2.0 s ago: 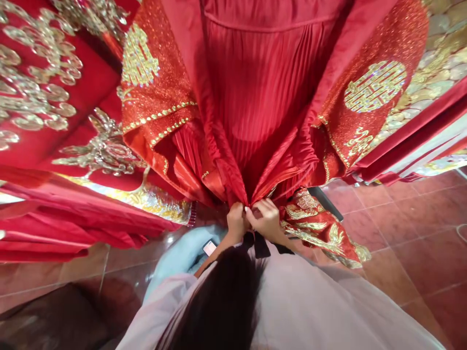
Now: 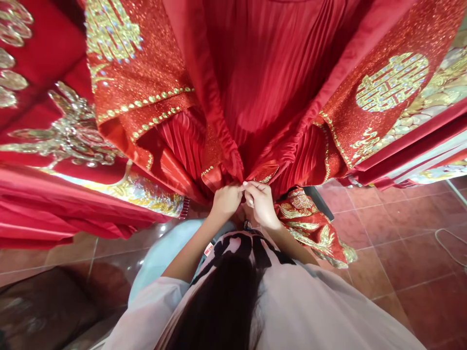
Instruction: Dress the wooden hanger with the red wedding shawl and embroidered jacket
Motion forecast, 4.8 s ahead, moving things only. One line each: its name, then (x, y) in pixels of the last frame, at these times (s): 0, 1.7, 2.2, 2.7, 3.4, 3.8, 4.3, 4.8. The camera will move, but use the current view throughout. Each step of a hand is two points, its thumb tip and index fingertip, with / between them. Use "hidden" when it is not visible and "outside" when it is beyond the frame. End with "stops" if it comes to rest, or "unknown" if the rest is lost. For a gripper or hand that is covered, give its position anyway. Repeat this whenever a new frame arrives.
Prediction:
red pleated wedding garment with gold embroidery: (252, 97) (255, 105) (249, 112) (251, 110) (257, 106) (252, 107) (252, 108) (254, 114)
left hand: (238, 188)/(240, 192) (255, 173)/(254, 175) (244, 176)/(242, 174) (243, 181)/(246, 181) (225, 164)/(232, 167) (239, 180)/(241, 191) (223, 171)/(226, 169) (242, 164)/(226, 166)
right hand: (244, 182)/(243, 194) (277, 132)/(265, 144) (246, 149)/(245, 151) (243, 155)/(240, 160) (257, 157)/(261, 152) (240, 173)/(235, 174) (237, 179)/(240, 185) (236, 181)/(241, 190)

